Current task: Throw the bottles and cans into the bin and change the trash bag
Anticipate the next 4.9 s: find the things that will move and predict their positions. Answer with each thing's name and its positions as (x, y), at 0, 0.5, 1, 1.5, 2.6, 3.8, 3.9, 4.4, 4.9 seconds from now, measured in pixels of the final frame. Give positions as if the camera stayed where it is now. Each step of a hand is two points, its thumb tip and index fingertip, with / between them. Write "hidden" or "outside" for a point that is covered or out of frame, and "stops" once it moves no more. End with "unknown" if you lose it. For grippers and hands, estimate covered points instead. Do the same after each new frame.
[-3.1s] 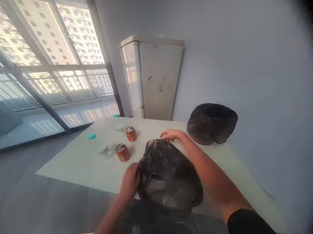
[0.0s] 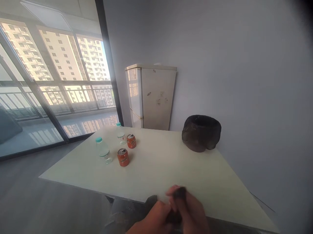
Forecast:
loose black trash bag: (174, 211) (185, 189) (166, 192) (167, 186) (152, 196) (162, 198) (164, 201) (162, 184) (156, 191)
left hand: (175, 221)/(180, 211) (149, 197)/(152, 193) (161, 202)/(161, 214) (157, 203)/(155, 177) (152, 184)/(155, 196) (158, 191)/(154, 184) (149, 181)/(147, 180) (157, 195)/(154, 178) (151, 174)/(152, 177)
right hand: (176, 192)/(171, 196) (234, 165)/(223, 165) (185, 165)/(180, 180) (202, 164)/(191, 163) (162, 182)/(154, 173) (163, 179)/(162, 190) (170, 175)/(166, 186) (166, 179)/(165, 180) (172, 179)/(166, 176)

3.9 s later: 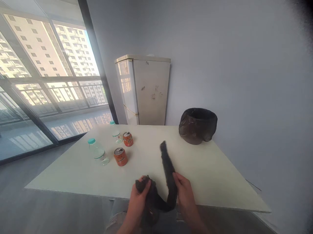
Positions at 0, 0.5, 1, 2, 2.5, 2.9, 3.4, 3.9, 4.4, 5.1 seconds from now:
loose black trash bag: (167, 198) (164, 182) (160, 191) (164, 146) (160, 168) (155, 182) (152, 172) (148, 172) (154, 173) (148, 173)
left hand: (150, 180)/(147, 179) (160, 193)/(155, 176) (152, 173)/(153, 176) (147, 152)/(151, 155) (147, 191)/(158, 176) (147, 188)/(151, 181) (140, 168)/(139, 172) (139, 165)/(138, 163) (146, 169)/(147, 158) (146, 171)/(144, 159)
right hand: (171, 172)/(168, 182) (169, 177)/(167, 177) (174, 176)/(168, 173) (185, 153)/(179, 155) (154, 202)/(151, 188) (166, 180)/(161, 186) (162, 186)/(156, 182) (162, 172)/(158, 171) (158, 156)/(156, 148) (149, 177)/(148, 164)

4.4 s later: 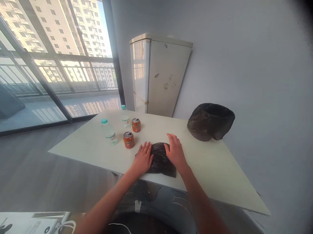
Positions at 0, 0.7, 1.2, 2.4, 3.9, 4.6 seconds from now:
loose black trash bag: (159, 159) (152, 158) (153, 156) (154, 156) (206, 164) (227, 174)
left hand: (152, 155)/(153, 145) (150, 156)/(149, 145) (144, 163)/(145, 166) (148, 155)/(150, 146) (143, 157)/(145, 157) (144, 158)/(145, 158)
right hand: (165, 145)/(163, 137) (153, 162)/(153, 151) (161, 165)/(157, 164) (163, 154)/(160, 145) (200, 168)/(196, 160) (216, 124)/(219, 116)

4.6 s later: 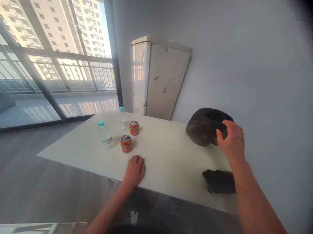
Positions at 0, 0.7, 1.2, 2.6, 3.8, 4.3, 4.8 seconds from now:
dark plastic waste bin: (207, 127) (175, 134) (163, 134) stops
black bin liner bag: (208, 125) (177, 129) (163, 131) stops
clear bottle with teal cap: (106, 135) (106, 135) (106, 135) (146, 97) hidden hidden hidden
clear bottle with teal cap: (123, 119) (123, 119) (123, 119) (123, 119) (123, 119) (124, 121) (155, 106)
left hand: (142, 163)/(143, 163) (143, 164)/(144, 163) (130, 157)/(129, 153) (153, 95)/(147, 83) (129, 136)/(126, 128) (128, 111)/(125, 107) (153, 88)/(149, 88)
right hand: (217, 130)/(220, 122) (172, 132)/(174, 132) (198, 133)/(199, 134) (173, 140)/(170, 140) (173, 141)/(174, 143) stops

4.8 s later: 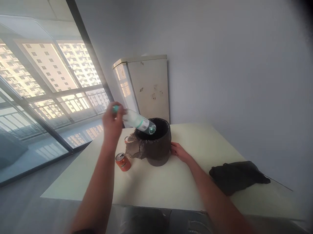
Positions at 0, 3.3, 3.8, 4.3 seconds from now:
orange soda can: (130, 140) (147, 127) (153, 135) (153, 135)
left hand: (122, 107)/(121, 107) (149, 128)/(145, 119) (131, 127)/(131, 127) (133, 147)/(134, 137)

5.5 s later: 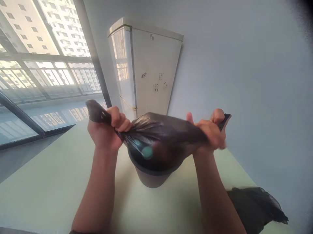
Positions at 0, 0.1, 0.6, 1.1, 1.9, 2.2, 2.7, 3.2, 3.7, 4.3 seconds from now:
black bin liner bag: (157, 140) (165, 142) hidden hidden (172, 160) (166, 165) (173, 166) (173, 171) (167, 158) (183, 169)
left hand: (97, 97)/(109, 123) (117, 103)/(127, 124) (151, 118)/(152, 126) (117, 107)/(127, 134) (172, 136)/(172, 138) (167, 132)/(171, 129) (170, 137)/(174, 137) (165, 130)/(161, 144) (147, 123)/(149, 122) (163, 137)/(168, 132)
right hand: (233, 115)/(214, 121) (228, 114)/(210, 124) (213, 132)/(205, 138) (212, 122)/(201, 134) (169, 130)/(172, 143) (165, 145)/(166, 131) (178, 121)/(177, 128) (165, 146)/(168, 143) (183, 138)/(192, 151) (171, 137)/(167, 139)

